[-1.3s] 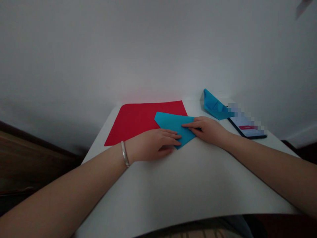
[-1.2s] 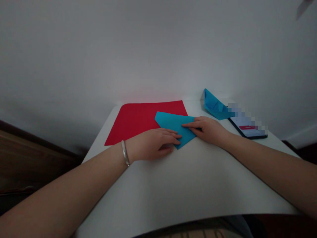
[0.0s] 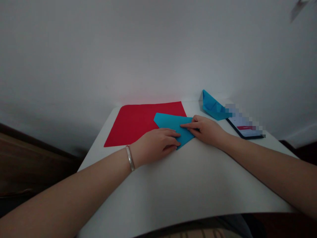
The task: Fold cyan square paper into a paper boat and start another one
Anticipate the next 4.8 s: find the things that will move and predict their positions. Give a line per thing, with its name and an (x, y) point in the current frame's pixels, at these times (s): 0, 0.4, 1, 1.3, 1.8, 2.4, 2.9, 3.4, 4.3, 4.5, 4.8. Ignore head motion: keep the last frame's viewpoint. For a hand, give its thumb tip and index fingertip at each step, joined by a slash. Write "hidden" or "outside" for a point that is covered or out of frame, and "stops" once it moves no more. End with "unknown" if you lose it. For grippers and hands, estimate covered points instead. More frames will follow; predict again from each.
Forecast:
left hand: (176, 147)/(180, 147) (178, 146)/(178, 145) (177, 144)/(181, 134) (178, 144)/(182, 135) (178, 146)/(182, 129) (179, 150)/(184, 132) (179, 150)/(185, 133) (178, 144)/(183, 128) (179, 147)/(185, 130) stops
right hand: (189, 129)/(181, 127) (187, 133)/(180, 134) (187, 147)/(179, 147) (187, 147)/(180, 147) (189, 142)/(191, 143) (200, 136)/(203, 139) (202, 133)/(211, 136) (186, 143)/(190, 136) (192, 138)/(203, 137) (191, 137)/(204, 134) (186, 145)/(194, 133)

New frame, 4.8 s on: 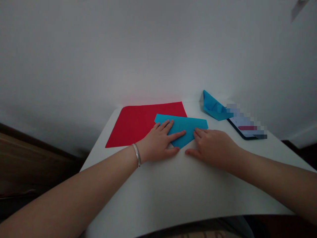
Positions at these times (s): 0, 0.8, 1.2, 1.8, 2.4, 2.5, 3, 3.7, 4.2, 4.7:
partly folded cyan paper sheet: (181, 128) (179, 130) (178, 130) (181, 133) (179, 128) (179, 126) (179, 133) (174, 147) (174, 144) (177, 143)
left hand: (180, 149)/(185, 132) (165, 132)/(155, 117) (168, 134)/(163, 116) (179, 160)/(183, 138) (172, 141)/(173, 140) (170, 135)/(170, 134) (156, 123)/(152, 118) (165, 123)/(164, 111) (164, 134)/(166, 121) (164, 134)/(170, 126)
right hand: (185, 150)/(194, 137) (187, 149)/(184, 141) (187, 147)/(183, 142) (189, 137)/(191, 118) (189, 133)/(188, 119) (189, 132)/(188, 119) (193, 127)/(188, 115) (190, 131)/(186, 118) (193, 131)/(188, 129) (197, 133)/(189, 133)

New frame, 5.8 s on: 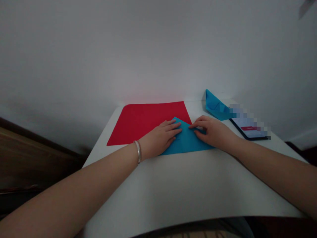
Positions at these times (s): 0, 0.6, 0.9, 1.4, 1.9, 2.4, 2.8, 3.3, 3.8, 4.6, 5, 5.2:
left hand: (176, 137)/(182, 130) (181, 153)/(182, 129) (180, 150)/(182, 132) (176, 146)/(175, 141) (172, 143)/(174, 140) (173, 140)/(165, 143) (173, 140)/(165, 142) (173, 139)/(167, 140) (173, 138)/(170, 136) (164, 141)/(167, 128) (160, 143)/(166, 127) (160, 142)/(163, 128)
right hand: (196, 131)/(189, 128) (187, 149)/(180, 139) (187, 150)/(180, 138) (189, 144)/(180, 137) (190, 139)/(185, 141) (199, 137)/(205, 141) (201, 137)/(204, 138) (185, 140)/(183, 138) (180, 137)/(181, 136) (181, 137)/(179, 131) stops

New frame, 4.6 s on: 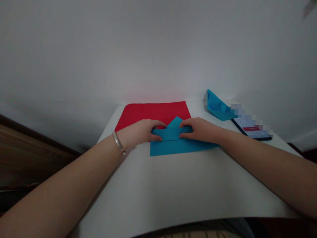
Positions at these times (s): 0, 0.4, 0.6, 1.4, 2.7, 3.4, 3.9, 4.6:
left hand: (162, 140)/(166, 127) (158, 142)/(165, 125) (158, 141)/(162, 126) (156, 142)/(146, 141) (175, 154)/(179, 137) (178, 153)/(181, 136) stops
right hand: (180, 136)/(178, 130) (180, 137)/(179, 130) (181, 137)/(179, 130) (181, 138)/(179, 130) (185, 136)/(188, 129) (192, 135)/(199, 132) (197, 136)/(203, 133) (203, 137)/(202, 129)

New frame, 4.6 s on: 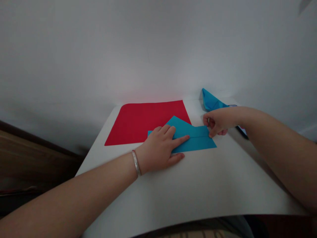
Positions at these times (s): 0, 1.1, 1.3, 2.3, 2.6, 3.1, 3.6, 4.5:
partly folded cyan paper sheet: (180, 134) (182, 134) (182, 133) (181, 134) (182, 131) (181, 129) (179, 127) (180, 126)
left hand: (185, 155)/(189, 137) (176, 154)/(168, 146) (174, 151)/(159, 149) (178, 140)/(177, 125) (176, 136)/(180, 126) (182, 145)/(179, 130) (179, 146)/(164, 128) (174, 142)/(152, 138)
right hand: (209, 137)/(208, 129) (191, 136)/(197, 130) (191, 135)/(197, 130) (186, 136)/(179, 135) (189, 131)/(182, 130) (192, 134)/(184, 134) (201, 133)/(199, 137) (208, 134)/(211, 142)

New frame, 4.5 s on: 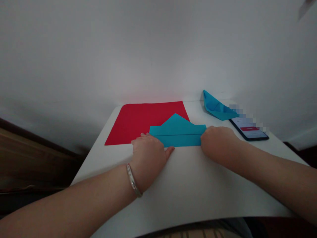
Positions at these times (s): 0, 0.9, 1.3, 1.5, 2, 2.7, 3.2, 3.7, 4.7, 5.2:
partly folded cyan paper sheet: (178, 131) (180, 134) (183, 138) (184, 132) (173, 116) (189, 141) (187, 141) (183, 140) (185, 140) (187, 139)
left hand: (172, 146)/(151, 142) (172, 138)/(172, 131) (165, 137)/(164, 136) (163, 131)/(162, 131) (180, 130)/(176, 118) (165, 121)/(165, 116) (168, 133)/(168, 121) (166, 133)/(171, 126) (179, 158)/(182, 139) (181, 158)/(183, 139)
right hand: (205, 139)/(208, 147) (193, 136)/(202, 132) (194, 115)/(193, 117) (208, 97)/(193, 111) (190, 120)/(188, 112) (193, 122)/(189, 112) (191, 124)/(187, 117) (194, 127)/(190, 121) (193, 131)/(190, 127) (197, 132)/(193, 122)

